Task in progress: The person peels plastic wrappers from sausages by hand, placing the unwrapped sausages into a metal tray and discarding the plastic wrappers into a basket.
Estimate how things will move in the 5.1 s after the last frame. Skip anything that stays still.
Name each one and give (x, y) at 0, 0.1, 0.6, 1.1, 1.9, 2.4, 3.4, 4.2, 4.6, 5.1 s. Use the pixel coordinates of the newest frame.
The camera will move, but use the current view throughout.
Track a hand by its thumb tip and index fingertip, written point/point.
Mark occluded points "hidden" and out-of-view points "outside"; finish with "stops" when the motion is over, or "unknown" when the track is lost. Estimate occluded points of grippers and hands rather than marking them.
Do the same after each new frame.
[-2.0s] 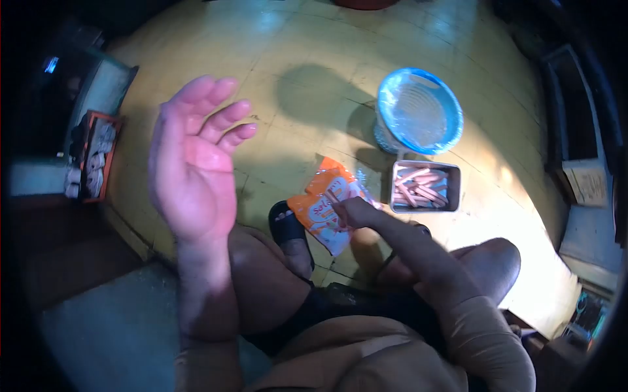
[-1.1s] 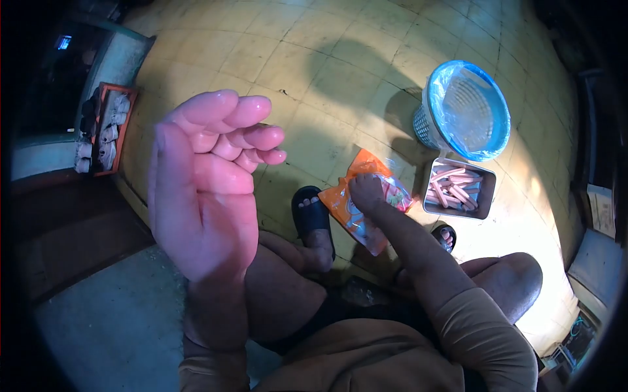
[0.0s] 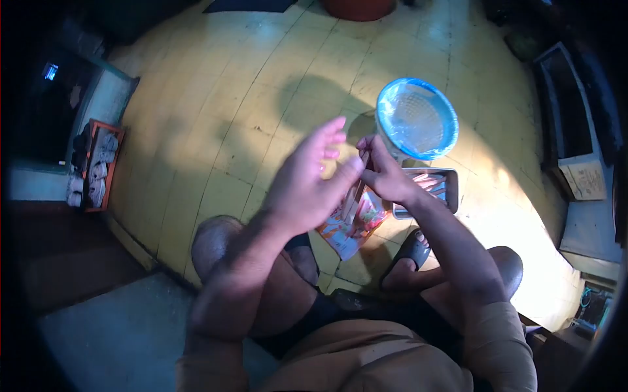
pink sausage: (356, 191) (387, 169) (455, 210) (449, 215) (449, 216) (446, 214) (429, 251) (432, 225) (425, 197) (394, 249)
pink sausage: (349, 194) (376, 170) (432, 204) (414, 210) (417, 214) (410, 210) (421, 211) (423, 196) (413, 179) (358, 159)
clear plastic wrapper: hidden hidden hidden hidden hidden hidden hidden (459, 185) (437, 196) (396, 226)
left hand: (355, 163)/(339, 125) (384, 189)/(375, 152) (439, 220)/(428, 210) (430, 231)/(423, 210) (421, 221)/(428, 207) (417, 223)/(417, 210) (430, 206)/(424, 210) (437, 207)/(443, 193) (437, 195)/(432, 172) (360, 136)/(366, 140)
right hand: (360, 172)/(359, 150) (387, 168)/(390, 131) (481, 207)/(482, 193) (473, 214)/(482, 207) (468, 210)/(461, 216) (485, 201)/(480, 183) (429, 223)/(441, 218) (469, 193)/(471, 179) (447, 195)/(453, 190) (414, 235)/(415, 233)

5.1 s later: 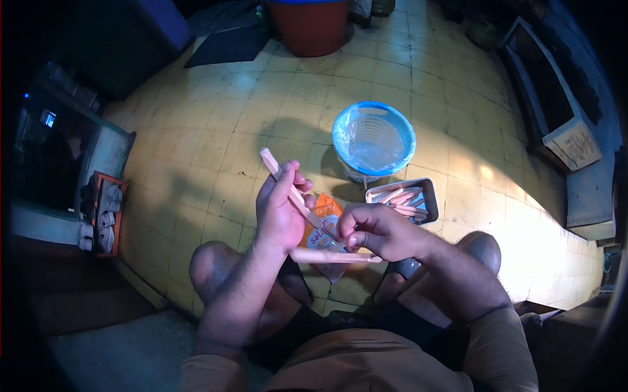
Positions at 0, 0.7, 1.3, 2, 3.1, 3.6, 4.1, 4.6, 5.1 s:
pink sausage: (335, 257) (375, 236) (320, 190) (244, 154) (386, 200) hidden hidden hidden hidden
pink sausage: (289, 186) (364, 245) (281, 190) (218, 179) (346, 215) (364, 224) (364, 249) (355, 231) (356, 233)
clear plastic wrapper: (330, 236) (373, 206) (359, 202) (368, 155) hidden hidden hidden hidden hidden
left hand: (285, 168)/(294, 170) (377, 238)/(375, 220) (285, 169)/(288, 155) (208, 157)/(204, 146) (355, 206)/(354, 192) (370, 220)/(373, 205) (370, 231)/(374, 215) (365, 229)/(364, 213) (359, 214)/(368, 205)
right hand: (349, 242)/(349, 240) (382, 172)/(378, 176) (371, 178)/(370, 182) (427, 125)/(422, 129) (398, 214)/(386, 194) (382, 211)/(382, 203) (376, 215)/(384, 206) (373, 220)/(373, 207) (371, 211)/(377, 203)

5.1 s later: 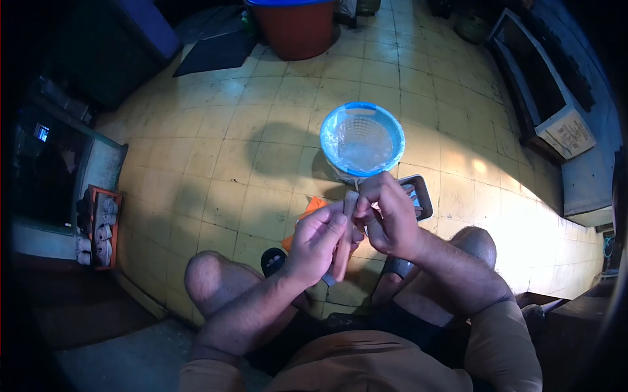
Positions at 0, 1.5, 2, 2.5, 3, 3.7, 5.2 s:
orange plastic sausage bag: (314, 209) (314, 209) (314, 209) (308, 238) (311, 235) (313, 228) (320, 238)
pink sausage: (344, 237) (270, 160) (366, 189) hidden hidden hidden hidden
clear plastic wrapper: (354, 208) (376, 138) hidden hidden hidden hidden hidden
left hand: (346, 219)/(355, 208) (225, 165)/(233, 159) (313, 192)/(310, 176) (171, 188)/(179, 171) (162, 198)/(172, 184) (175, 199)/(184, 187) unknown
right hand: (358, 215)/(364, 207) (400, 116)/(396, 111) (385, 195)/(378, 184) (331, 247)/(330, 243) (309, 261)/(310, 249) (325, 233)/(328, 219) (319, 251)/(323, 249)

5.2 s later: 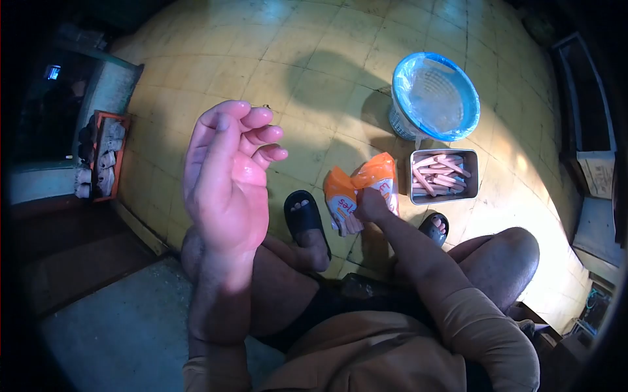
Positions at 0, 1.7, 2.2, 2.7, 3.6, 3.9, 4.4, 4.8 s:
orange plastic sausage bag: (362, 191) (360, 184) (386, 190) stops
pink sausage: hidden hidden (379, 172) (458, 214) (494, 205) (478, 207) (479, 216) (512, 251)
pink sausage: hidden hidden (350, 219) (350, 219) (350, 219) (404, 263) (422, 240) (453, 197)
right hand: (356, 205)/(360, 204) (342, 202)/(348, 201) (378, 167)/(377, 157) (464, 227)/(457, 205) (509, 192)/(516, 181) (496, 199)/(508, 192) (490, 203)/(494, 197) (530, 228)/(534, 218)

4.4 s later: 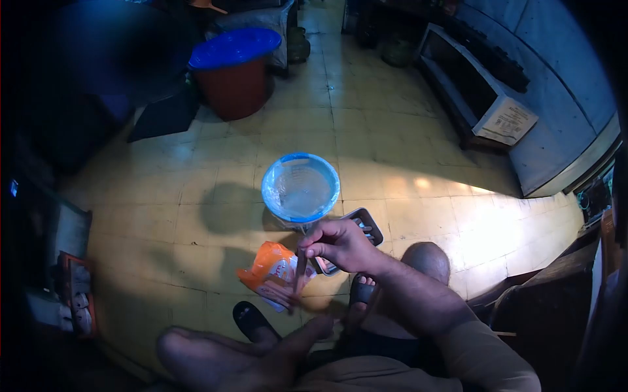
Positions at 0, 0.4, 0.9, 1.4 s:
pink sausage: (301, 265) (316, 275) (279, 267) (267, 291)
pink sausage: (306, 298) (274, 263) (238, 264) (226, 277)
left hand: (331, 329)/(338, 320) (287, 263)/(288, 254) (277, 255)/(276, 243) (259, 266)/(273, 251)
right hand: (306, 252)/(308, 247) (320, 254)/(326, 245) (296, 242)/(299, 236) (285, 256)/(275, 244)

